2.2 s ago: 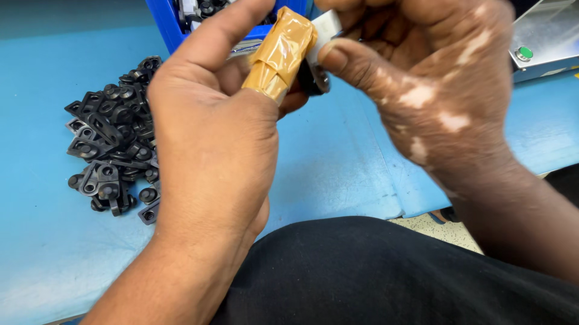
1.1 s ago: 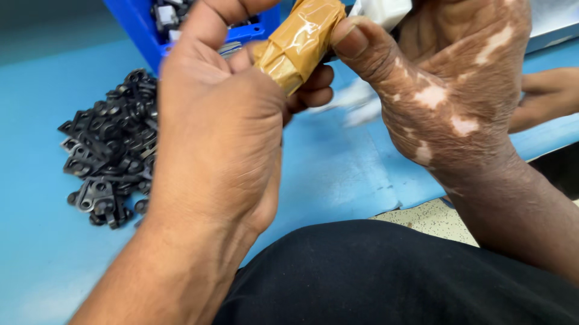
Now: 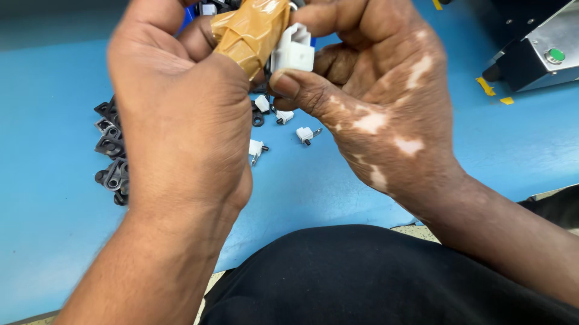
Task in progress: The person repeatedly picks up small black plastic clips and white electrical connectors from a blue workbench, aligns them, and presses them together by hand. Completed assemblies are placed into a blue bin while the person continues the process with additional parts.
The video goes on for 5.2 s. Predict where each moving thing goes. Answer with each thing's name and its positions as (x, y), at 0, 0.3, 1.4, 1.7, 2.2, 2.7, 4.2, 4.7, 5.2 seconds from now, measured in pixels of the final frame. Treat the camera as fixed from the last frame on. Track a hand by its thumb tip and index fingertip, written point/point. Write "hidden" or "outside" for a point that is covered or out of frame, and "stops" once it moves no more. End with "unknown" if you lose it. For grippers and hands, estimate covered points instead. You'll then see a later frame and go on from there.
white connector with metal tab: (294, 52) (304, 60) hidden hidden hidden hidden hidden hidden hidden
black plastic clip: (291, 7) (307, 18) hidden hidden hidden hidden hidden hidden hidden
pile of black plastic clips: (112, 149) (112, 149) (127, 127) (153, 142) (173, 156) (180, 155) (199, 143) (198, 152) (196, 166)
left hand: (264, 35)/outside (275, 55)/(269, 13) (142, 50)/(144, 45) (165, 100)/(184, 83) (224, 117)/(235, 94) (255, 140)/(287, 128) (281, 122)/(311, 106) (272, 97)/(295, 69) (269, 134)/(290, 130)
right hand: (282, 70)/(298, 23) (288, 89)/(323, 55) (201, 106)/(212, 71) (226, 133)/(222, 108) (285, 151)/(289, 121) (299, 113)/(293, 111) (300, 164)/(293, 128) (314, 158)/(313, 136) (325, 147)/(326, 125)

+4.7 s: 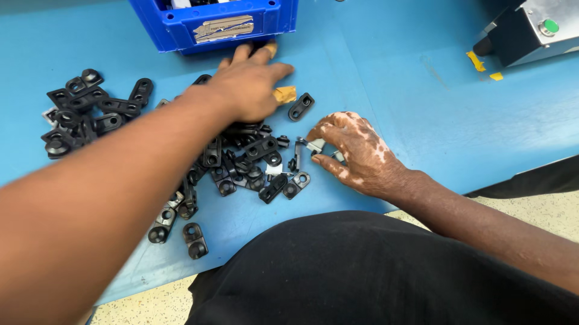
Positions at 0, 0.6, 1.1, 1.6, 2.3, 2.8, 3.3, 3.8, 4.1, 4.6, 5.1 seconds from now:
pile of black plastic clips: (190, 162) (188, 179) (184, 155) (172, 146) (165, 200) stops
white connector with metal tab: (274, 169) (274, 169) (285, 163) (282, 171) (390, 181) (467, 180) (417, 165) hidden hidden hidden hidden
black plastic clip: hidden hidden hidden hidden hidden (267, 134) (304, 138) (327, 133) (314, 115) (358, 152) (361, 156)
left hand: (267, 97)/(291, 66) (265, 138)/(287, 132) (260, 133)/(289, 114) (224, 255)/(215, 202) (322, 238)/(320, 198) (259, 145)/(264, 122) (305, 173)/(311, 117) (292, 129)/(314, 128) (293, 114)/(326, 113) (333, 147)/(338, 89) (339, 140)/(346, 91)
right hand: (315, 162)/(312, 139) (325, 150)/(324, 127) (302, 173)/(308, 164) (298, 176)/(294, 168) (386, 130)/(350, 133) (394, 176)/(380, 145) (340, 151)/(332, 119) (366, 138)/(365, 98) (361, 142)/(361, 109) (369, 132)/(360, 101) (389, 160)/(411, 80)

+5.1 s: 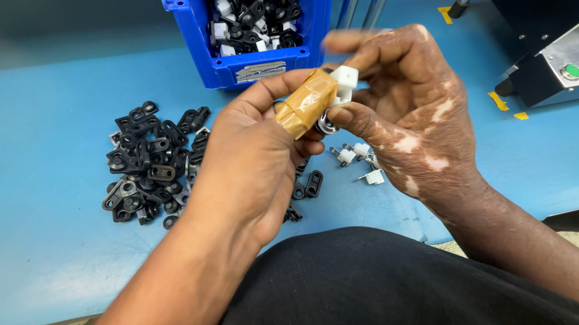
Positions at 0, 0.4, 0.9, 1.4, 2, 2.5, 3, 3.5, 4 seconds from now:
white connector with metal tab: (344, 81) (358, 59) (378, 38) (354, 42) (332, 55) (278, 10) hidden hidden hidden
black plastic clip: (326, 123) (325, 100) (325, 45) outside (345, 16) hidden hidden hidden hidden
white connector with metal tab: (346, 156) (346, 156) (346, 156) (346, 156) (346, 156) (346, 156) (327, 134) (318, 97) (394, 79)
black plastic clip: hidden hidden hidden hidden hidden hidden (262, 106) (296, 99) (303, 116)
left hand: (312, 113)/(320, 77) (311, 83)/(283, 38) (294, 83)/(287, 37) (331, 11)/outside (310, 59)/(308, 25) (277, 137)/(268, 122) (250, 119)/(249, 98) (265, 117)/(276, 131) (267, 114)/(279, 95)
right hand: (334, 114)/(353, 59) (334, 84)/(367, 36) (333, 51)/(345, 35) (336, 60)/(370, 13) (311, 88)/(351, 34) (299, 78)/(306, 21) (323, 149)/(324, 128) (320, 116)/(318, 98) (393, 87)/(391, 79)

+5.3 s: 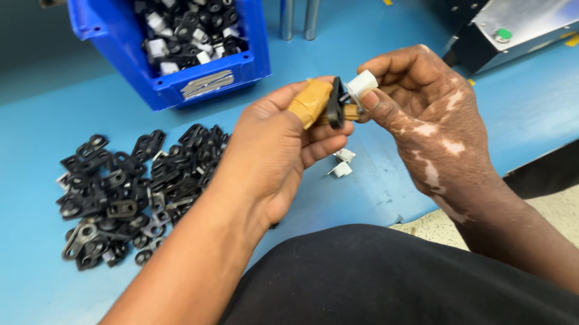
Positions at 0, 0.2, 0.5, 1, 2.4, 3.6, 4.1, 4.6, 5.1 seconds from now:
white connector with metal tab: (362, 85) (319, 101) (272, 136) (267, 112) (300, 79) (292, 129) hidden hidden hidden
black plastic clip: (337, 102) (296, 102) (270, 118) (286, 124) (272, 88) (309, 78) hidden hidden hidden
white connector with metal tab: (344, 155) (344, 155) (344, 155) (344, 155) (344, 155) (344, 155) (325, 158) (314, 159) (270, 112)
left hand: (315, 108)/(333, 85) (267, 120)/(294, 110) (242, 120)/(274, 108) (257, 144)/(264, 102) (234, 86)/(244, 64) (270, 110)/(269, 55) (263, 183)/(249, 165) (236, 187)/(255, 162) (234, 156)/(241, 138)
right hand: (362, 99)/(368, 79) (325, 114)/(337, 85) (287, 131)/(282, 105) (282, 114)/(284, 91) (292, 86)/(301, 64) (279, 170)/(324, 95) (310, 176)/(308, 157) (306, 178)/(307, 158) (266, 100)/(261, 72)

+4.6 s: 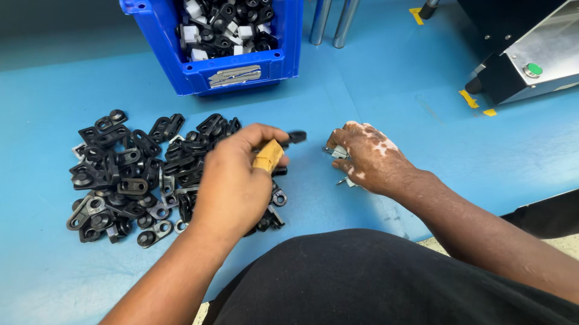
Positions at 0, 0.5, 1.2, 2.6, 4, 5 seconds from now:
white connector with metal tab: (339, 152) (310, 95) (321, 55) (328, 76) (361, 57) (360, 82)
black plastic clip: (291, 138) (290, 133) (273, 140) (314, 95) (328, 104) (320, 66)
blue plastic bin: (226, 43) (226, 43) (248, 40) (257, 42) stops
left hand: (264, 167)/(285, 145) (270, 135)/(278, 118) (256, 123)/(267, 110) (290, 82)/(309, 72) (318, 59)/(323, 31) (314, 52)/outside
right hand: (330, 169)/(332, 150) (311, 81)/(307, 53) (315, 25)/(308, 29) (329, 81)/(326, 60) (343, 94)/(363, 49) (329, 83)/(349, 58)

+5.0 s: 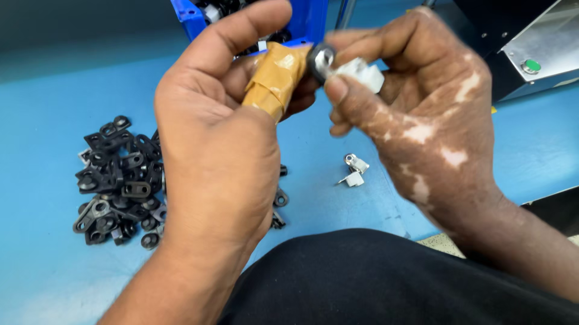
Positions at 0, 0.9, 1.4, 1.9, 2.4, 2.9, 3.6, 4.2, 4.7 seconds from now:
white connector with metal tab: (362, 77) (350, 107) (332, 68) hidden hidden hidden hidden hidden hidden
black plastic clip: (320, 61) (359, 72) hidden hidden hidden hidden hidden hidden hidden
white connector with metal tab: (354, 180) (354, 180) (354, 180) (356, 169) (354, 203) (359, 129) (342, 91) (359, 76) (414, 44)
black plastic clip: hidden hidden hidden (281, 136) (286, 123) (310, 135) (318, 101) (332, 124) (355, 89)
left hand: (313, 47)/outside (316, 96)/(320, 31) (276, 143)/(271, 128) (277, 149)/(279, 129) (268, 120)/(271, 104) (276, 134)/(292, 122) (298, 93)/(318, 93) (326, 82)/(322, 50) (320, 80)/(326, 45)
right hand: (330, 78)/(350, 52) (326, 142)/(376, 84) (347, 92)/(349, 62) (352, 182)/(346, 167) (360, 199)/(334, 197) (359, 150)/(354, 123) (345, 98)/(348, 68) (335, 104)/(369, 49) (377, 68)/(396, 33)

